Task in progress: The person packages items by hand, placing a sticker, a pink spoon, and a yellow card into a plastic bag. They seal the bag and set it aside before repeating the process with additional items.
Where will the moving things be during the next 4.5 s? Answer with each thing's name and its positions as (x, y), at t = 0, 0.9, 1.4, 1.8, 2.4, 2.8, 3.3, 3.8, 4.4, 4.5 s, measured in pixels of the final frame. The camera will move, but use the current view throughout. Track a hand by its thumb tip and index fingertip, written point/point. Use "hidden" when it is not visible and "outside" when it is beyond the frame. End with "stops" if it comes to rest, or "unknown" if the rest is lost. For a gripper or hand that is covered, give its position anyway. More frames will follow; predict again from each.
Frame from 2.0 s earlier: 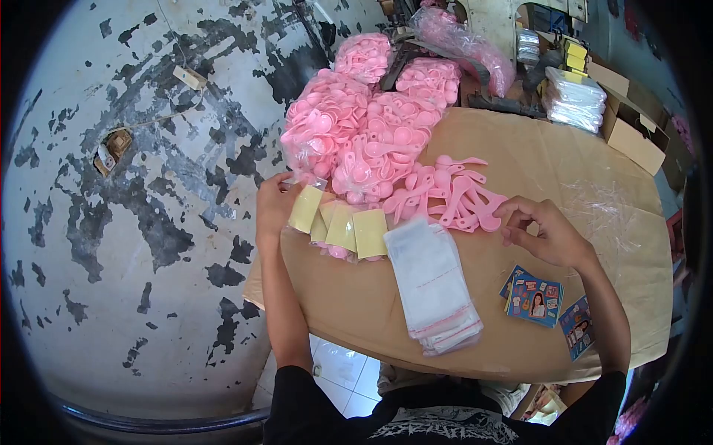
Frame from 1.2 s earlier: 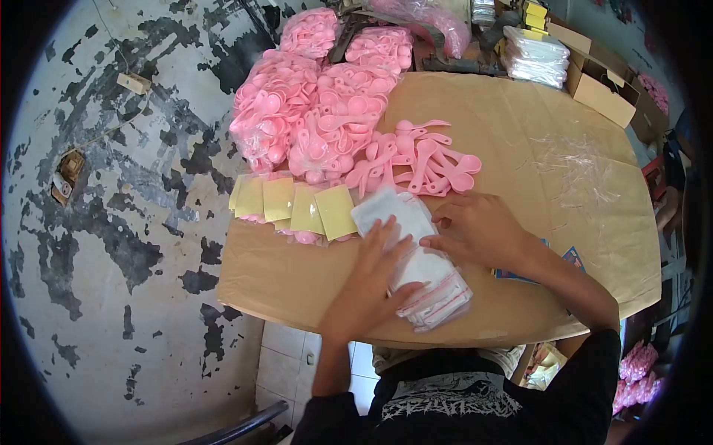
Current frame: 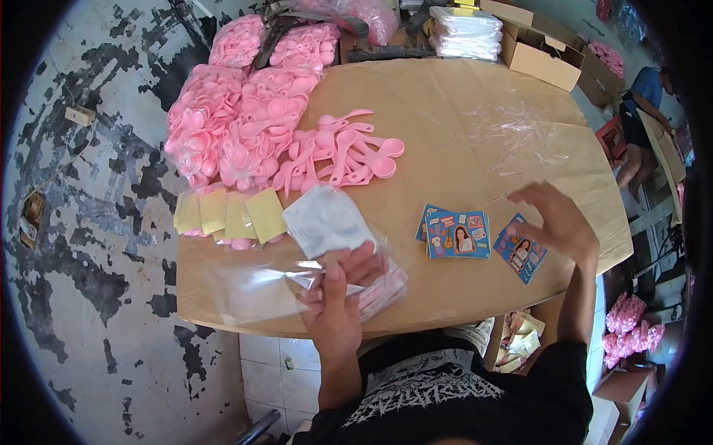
clear plastic bag: (292, 287) (294, 267) (286, 257) (309, 268) (336, 259) (277, 271) (279, 262) (288, 250) (305, 196) (328, 177)
blue sticker card with yellow back: (458, 235) (483, 213) (406, 232) (390, 233) (345, 258) (269, 285) (275, 274) (270, 262) (324, 201) (343, 182)
pink plastic spoon: (379, 142) (379, 142) (379, 142) (379, 142) (379, 142) (379, 142) (365, 143) (415, 194) (384, 179) (409, 159)
left hand: (330, 270)/(340, 244) (338, 243)/(358, 228) (343, 239)/(358, 220) (330, 237)/(340, 221) (287, 269)/(307, 217) (278, 276)/(254, 245) (286, 268)/(263, 231) (263, 259)/(257, 227) (277, 292)/(283, 218) (309, 294)/(275, 216)
right hand: (517, 229)/(517, 198) (480, 218)/(472, 214) (403, 244)/(400, 242) (401, 237)/(398, 231) (350, 259)/(351, 249) (353, 185)/(352, 186) (353, 144)/(337, 145) (404, 200)/(397, 194) (389, 144)/(383, 118) (379, 154)/(387, 141)

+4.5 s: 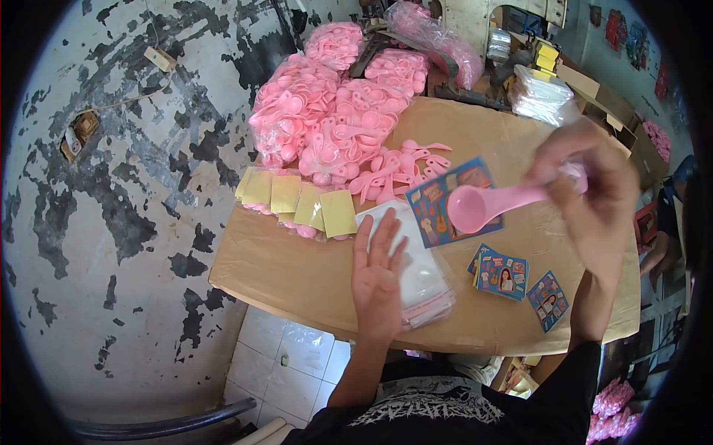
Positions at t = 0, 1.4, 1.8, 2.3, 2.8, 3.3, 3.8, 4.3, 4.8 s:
clear plastic bag: (490, 195) (479, 279) (480, 285) (479, 275) (470, 289) (471, 286) (463, 263) (476, 210) (468, 214)
blue sticker card with yellow back: (455, 202) (480, 295) (478, 310) (477, 303) (464, 314) (467, 311) (466, 292) (474, 241) (466, 238)
pink plastic spoon: (507, 199) (476, 269) (475, 280) (473, 279) (465, 283) (467, 280) (457, 265) (473, 207) (457, 205)
left hand: (400, 286)/(371, 215) (481, 242)/(479, 223) (479, 255)/(483, 240) (473, 254)/(476, 231) (469, 257)/(468, 235) (465, 257)/(467, 229) (452, 240)/(460, 224) (472, 173)/(481, 164) (461, 180)/(471, 173)
right hand: (513, 190)/(519, 183) (495, 237)/(495, 227) (497, 248)/(498, 231) (503, 236)/(506, 222) (484, 252)/(489, 236) (481, 236)/(489, 220) (568, 165)/(561, 162) (524, 186)/(511, 166) (484, 202)/(475, 194)

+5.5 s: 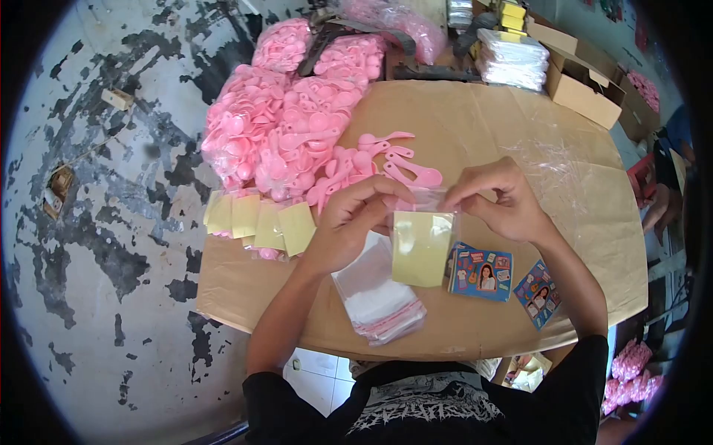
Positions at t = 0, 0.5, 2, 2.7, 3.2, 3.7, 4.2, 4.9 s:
clear plastic bag: (422, 239) (431, 230) (239, 214) stops
blue sticker card with yellow back: (421, 249) (431, 239) (239, 214) stops
clear plastic bag: (377, 289) (377, 289) (375, 273) (412, 258) (370, 262) (408, 267) (386, 260) (403, 260)
blue sticker card with yellow back: (482, 274) (482, 274) (482, 274) (482, 274) (482, 274) (496, 246) (477, 254) (485, 262)
left hand: (390, 199)/(408, 199) (415, 236)/(409, 204) (376, 322)/(381, 300) (379, 325)/(377, 297) (399, 277)/(412, 242) (438, 271)/(429, 247) (433, 263)/(423, 247) (451, 268)/(444, 248)
right hand: (467, 202)/(448, 206) (462, 200)/(450, 173) (406, 265)/(412, 245) (425, 226)/(425, 221) (492, 258)/(490, 238) (501, 243)/(502, 231) (491, 260)/(488, 254) (489, 273)/(485, 267)

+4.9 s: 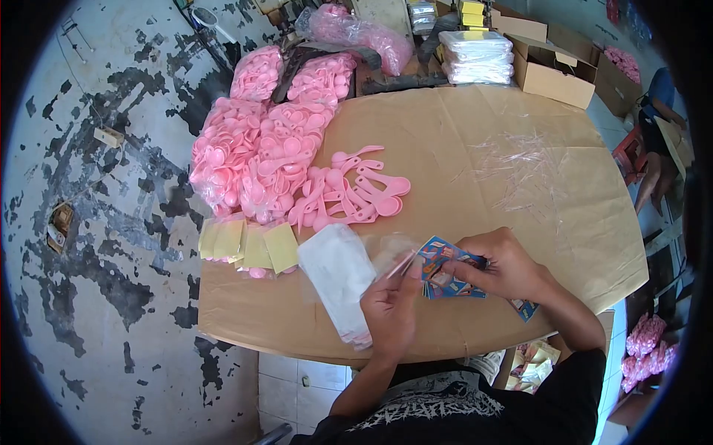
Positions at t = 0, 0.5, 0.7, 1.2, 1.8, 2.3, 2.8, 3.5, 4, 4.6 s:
clear plastic bag: (373, 267) (407, 275) (422, 272) (447, 331) (331, 325) (309, 293) (301, 296) (400, 284) (422, 294) (411, 289)
blue sticker card with yellow back: (448, 260) (423, 275) (416, 272) (415, 343) (297, 338) (280, 305) (277, 313) (338, 296) (384, 308) (420, 316)
pink plastic spoon: (385, 180) (385, 180) (385, 180) (385, 180) (377, 176) (422, 162) (396, 222) (437, 278) (426, 299) (402, 294)
left hand: (414, 269)/(409, 251) (420, 269)/(422, 253) (442, 276)/(427, 238) (475, 338)/(472, 311) (360, 334)/(314, 304) (314, 295)/(289, 265) (306, 299)/(284, 269) (354, 332)/(361, 260) (456, 312)/(437, 271) (385, 277)/(395, 257)
right hand: (452, 270)/(449, 265) (455, 282)/(448, 270) (451, 282)/(446, 271) (455, 326)/(454, 310) (403, 196)/(388, 186) (428, 166)/(429, 163) (388, 250)/(384, 234) (435, 272)/(451, 260) (409, 270)/(413, 253) (405, 250)/(395, 236)

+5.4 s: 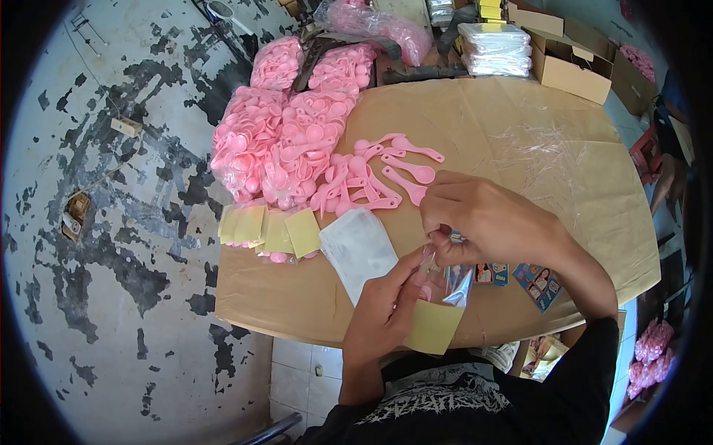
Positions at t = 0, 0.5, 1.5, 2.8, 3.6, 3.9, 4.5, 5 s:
clear plastic bag: (440, 295) (423, 267) (425, 216) (437, 199) (439, 229) (444, 218) (273, 238) (273, 241)
blue sticker card with yellow back: (432, 327) (432, 297) (432, 242) (445, 227) (441, 238) (445, 226) (275, 240) (273, 243)
pink plastic spoon: (427, 291) (411, 280) (412, 201) (418, 191) hidden hidden hidden hidden
left hand: (421, 277)/(428, 248) (393, 266)/(409, 250) (396, 193)/(408, 176) (405, 192)/(419, 175) (410, 209)/(410, 201) (423, 225)/(412, 192) (267, 228)/(263, 211) (281, 238)/(280, 222)
right hand: (441, 237)/(448, 226) (525, 130)/(509, 114) (434, 191)/(428, 173) (443, 186)/(430, 183) (466, 182)/(455, 192) (445, 198)/(433, 176) (456, 200)/(442, 189) (415, 242)/(421, 231)

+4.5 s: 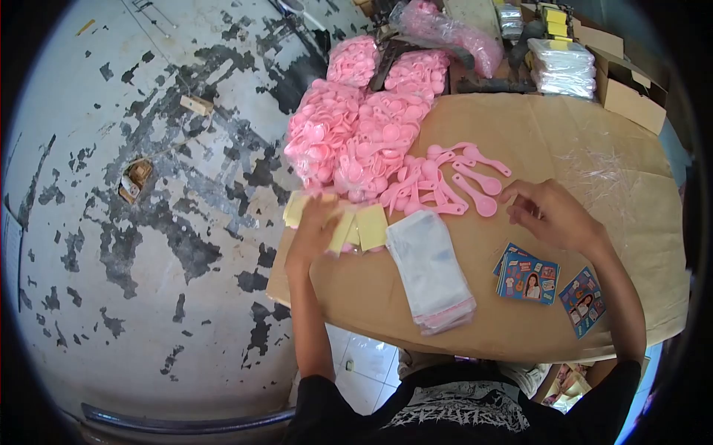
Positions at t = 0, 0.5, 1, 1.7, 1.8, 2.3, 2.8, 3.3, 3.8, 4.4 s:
clear plastic bag: (430, 270) (430, 270) (437, 266) (433, 262) (444, 267) (442, 319) (439, 277) (439, 267) (434, 258) (492, 256)
blue sticker card with yellow back: (528, 279) (528, 279) (528, 279) (528, 279) (528, 279) (528, 279) (527, 274) (513, 243) (516, 258) (497, 265)
left hand: (335, 217)/(334, 200) (352, 227)/(353, 212) (432, 307)/(434, 288) (442, 303)/(439, 289) (446, 309)/(444, 294) (460, 307)/(475, 283) (444, 269)/(439, 250) (461, 259)/(456, 244) (477, 253)/(475, 242) (508, 268)/(510, 255)
right hand: (519, 214)/(509, 201) (478, 248)/(484, 239) (458, 265)/(469, 264) (471, 250)/(468, 256) (475, 243)/(472, 247) (490, 297)/(494, 293) (542, 263)/(542, 252) (534, 252)/(530, 244) (535, 269)/(530, 254) (525, 278)/(516, 269)

